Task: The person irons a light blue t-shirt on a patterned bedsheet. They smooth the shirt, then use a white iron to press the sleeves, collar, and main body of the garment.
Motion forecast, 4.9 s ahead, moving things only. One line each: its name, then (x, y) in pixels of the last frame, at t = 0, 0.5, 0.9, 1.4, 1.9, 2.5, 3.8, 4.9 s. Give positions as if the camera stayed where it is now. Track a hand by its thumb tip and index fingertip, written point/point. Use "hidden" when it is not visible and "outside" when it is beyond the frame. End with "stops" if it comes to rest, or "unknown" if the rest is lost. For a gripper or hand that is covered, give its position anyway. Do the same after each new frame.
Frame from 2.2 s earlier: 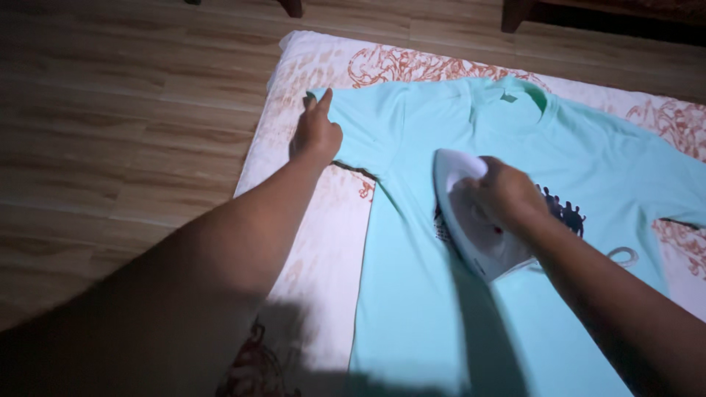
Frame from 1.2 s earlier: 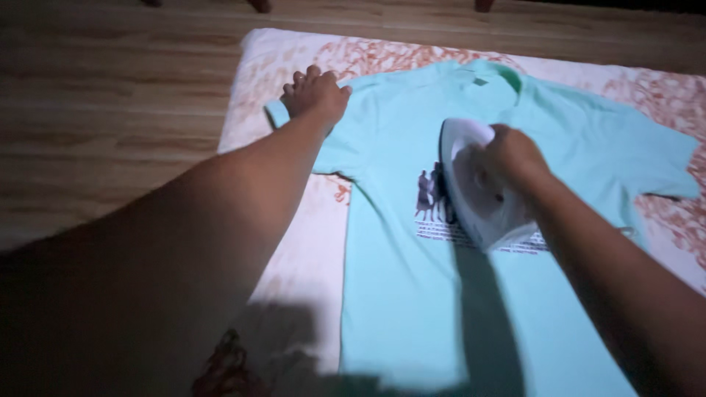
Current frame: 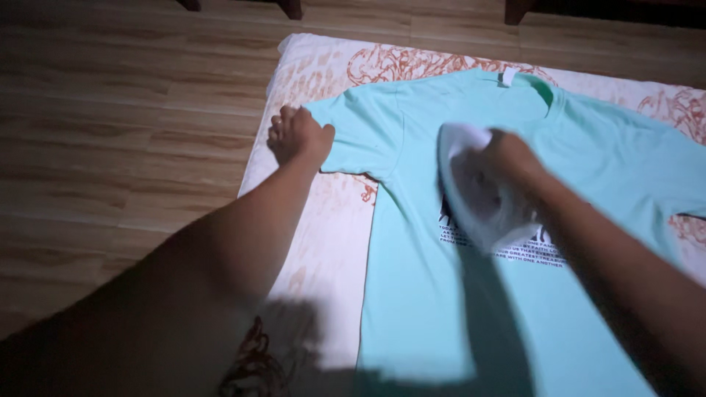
white clothes iron: (483, 187) (468, 135) (463, 123) (440, 201) (424, 112) (457, 234) (418, 261) (422, 252)
light blue printed t-shirt: (513, 243) (501, 250) (507, 259) (506, 253) (505, 258) (506, 258) (493, 328) (502, 299)
left hand: (329, 126)/(307, 119) (334, 133)/(316, 96) (329, 141)/(323, 103) (327, 141)/(316, 99) (337, 153)/(320, 117) (332, 134)/(335, 117) (360, 315)/(349, 315) (360, 209)/(339, 197)
right hand: (470, 152)/(490, 131) (451, 102)/(470, 97) (443, 97)/(463, 93) (419, 169)/(428, 147) (399, 85)/(414, 82) (439, 205)/(446, 181) (394, 232)/(404, 208) (399, 219)/(416, 195)

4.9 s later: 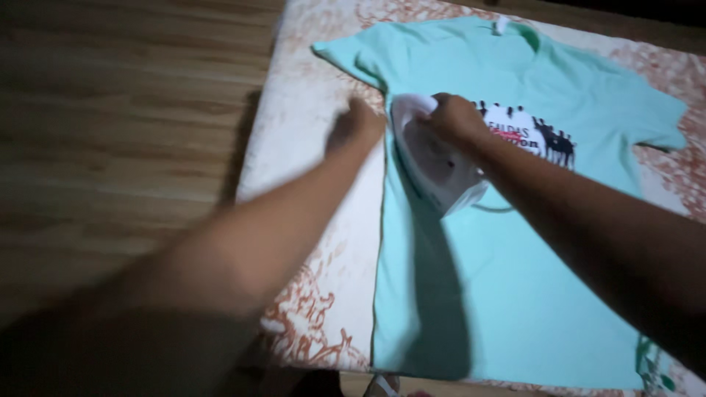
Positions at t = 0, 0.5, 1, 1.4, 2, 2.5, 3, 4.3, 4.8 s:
white clothes iron: (436, 154) (440, 218) (442, 392) outside (427, 233) (427, 165) (439, 379) (495, 181) (461, 227)
light blue printed t-shirt: (507, 182) (531, 243) (557, 288) (578, 321) (533, 272) (509, 259) (546, 270) (516, 192) (502, 175)
left hand: (381, 115)/(360, 107) (386, 321)/(372, 308) (337, 332)/(335, 329) (333, 330)/(324, 327) (371, 358)/(362, 348) (372, 358)/(361, 351) (342, 330)/(338, 327) (379, 170)/(365, 176) (374, 80)/(364, 87)
right hand: (417, 121)/(431, 104) (417, 185)/(426, 174) (410, 365)/(414, 315) outside/(422, 372) (402, 199)/(421, 192) (405, 136)/(418, 137) (407, 354)/(418, 300) (482, 141)/(491, 143) (452, 192)/(461, 171)

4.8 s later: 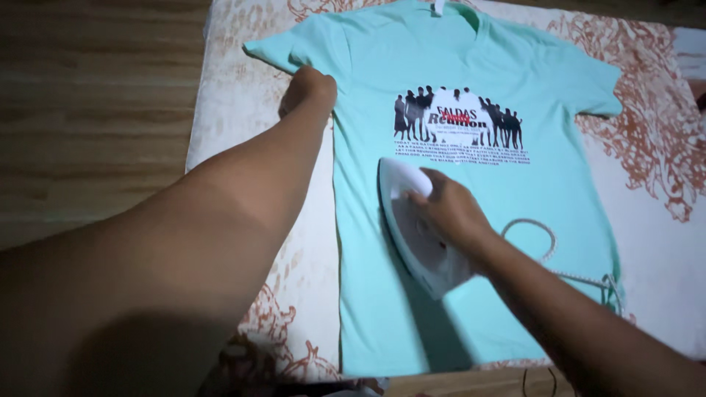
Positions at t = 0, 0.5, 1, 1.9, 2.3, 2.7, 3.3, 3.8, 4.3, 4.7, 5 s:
white clothes iron: (426, 226) (404, 120) (415, 150) (422, 44) (407, 68) (399, 109) (396, 47) (459, 97) (450, 35) (465, 89) (515, 111)
left hand: (327, 80)/(318, 88) (328, 73)/(311, 73) (330, 84)/(310, 75) (333, 84)/(320, 83) stops
right hand: (413, 193)/(421, 168) (386, 82)/(401, 73) (399, 117)/(412, 104) (404, 7)/(419, 10) (384, 37)/(401, 30) (376, 73)/(391, 62) (378, 15)/(395, 15) (447, 57)/(461, 52) (439, 5)/(447, 12) (454, 54)/(470, 53) (505, 75)/(519, 67)

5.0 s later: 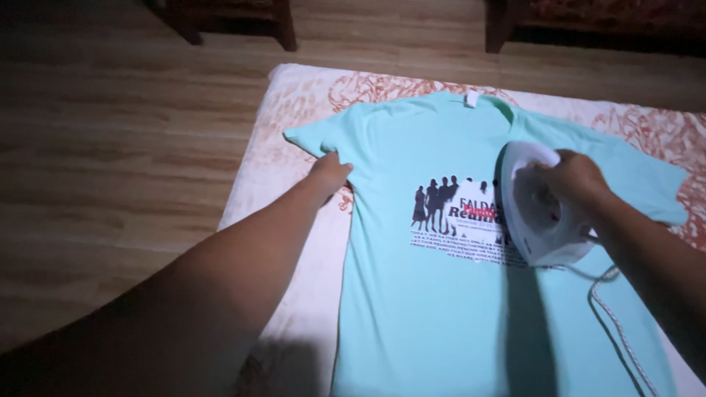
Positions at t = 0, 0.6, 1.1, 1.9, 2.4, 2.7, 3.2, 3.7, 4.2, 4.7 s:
white clothes iron: (543, 204) (539, 145) (540, 255) (529, 233) outside (488, 325) (465, 227) (454, 343) outside outside
light blue printed t-shirt: (485, 251) (488, 260) (486, 255) (496, 276) (497, 323) (496, 312) (485, 302) (505, 349) outside outside
left hand: (351, 167)/(345, 165) (351, 169)/(341, 165) (350, 167)/(342, 168) (354, 235)/(342, 220) (358, 300)/(337, 296) (349, 297)/(335, 290) (347, 292)/(339, 290) (360, 382)/(340, 356) outside (308, 352)/(304, 341)
right hand: (530, 169)/(546, 159) (527, 113)/(538, 108) (528, 221)/(533, 211) (515, 198)/(528, 204) (489, 363)/(503, 334) (466, 284)/(486, 272) (448, 189)/(465, 200) (424, 305)/(445, 286) outside outside

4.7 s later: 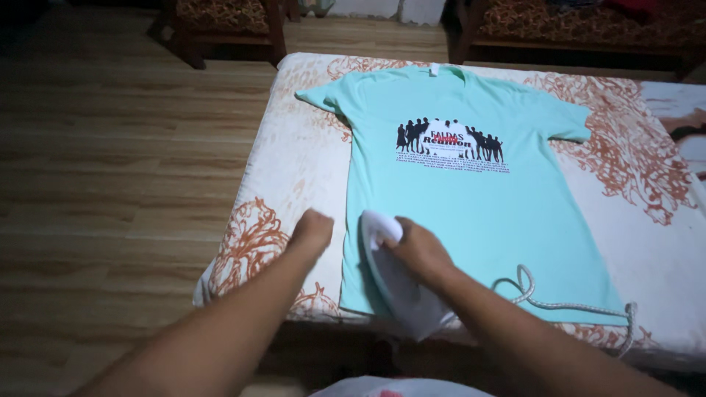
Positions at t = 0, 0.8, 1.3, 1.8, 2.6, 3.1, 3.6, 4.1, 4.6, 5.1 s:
white clothes iron: (404, 275) (411, 203) (413, 197) (406, 194) (395, 174) (400, 237) (395, 316) (481, 328) (461, 233) (458, 193)
light blue printed t-shirt: (455, 179) (453, 165) (459, 154) (457, 167) (454, 174) (459, 187) stops
left hand: (329, 219)/(325, 220) (346, 101)/(328, 106) (329, 118)/(313, 120) (360, 116)/(352, 121) (366, 234)/(345, 240) (354, 298)/(343, 297) (326, 303)/(319, 298) (347, 269)/(332, 252) (400, 250)/(395, 224) (396, 250)/(391, 224)
right hand: (382, 242)/(393, 223) (390, 171)/(408, 160) (394, 168)/(409, 158) (387, 165)/(401, 153) (369, 148)/(379, 154) (369, 209)/(379, 206) (361, 298)/(360, 271) (451, 291)/(453, 273) (443, 196)/(459, 197) (441, 162)/(451, 169)

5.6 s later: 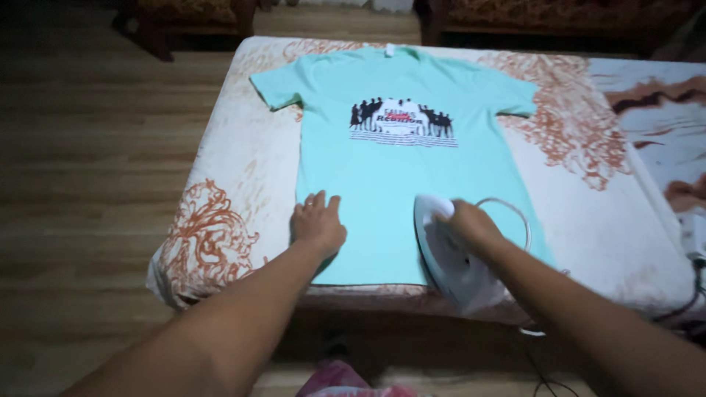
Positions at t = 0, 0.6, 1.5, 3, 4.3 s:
white clothes iron: (457, 254) (486, 262) (445, 149) (479, 172) (476, 138)
left hand: (335, 225)/(335, 198) (340, 219)/(336, 192) (349, 184)/(345, 163) (469, 159)/(458, 138) (489, 106)/(480, 83)
right hand: (437, 216)/(450, 213) (463, 221)/(474, 221) (429, 121)/(440, 128) (466, 134)/(479, 150) (514, 139)/(508, 135)

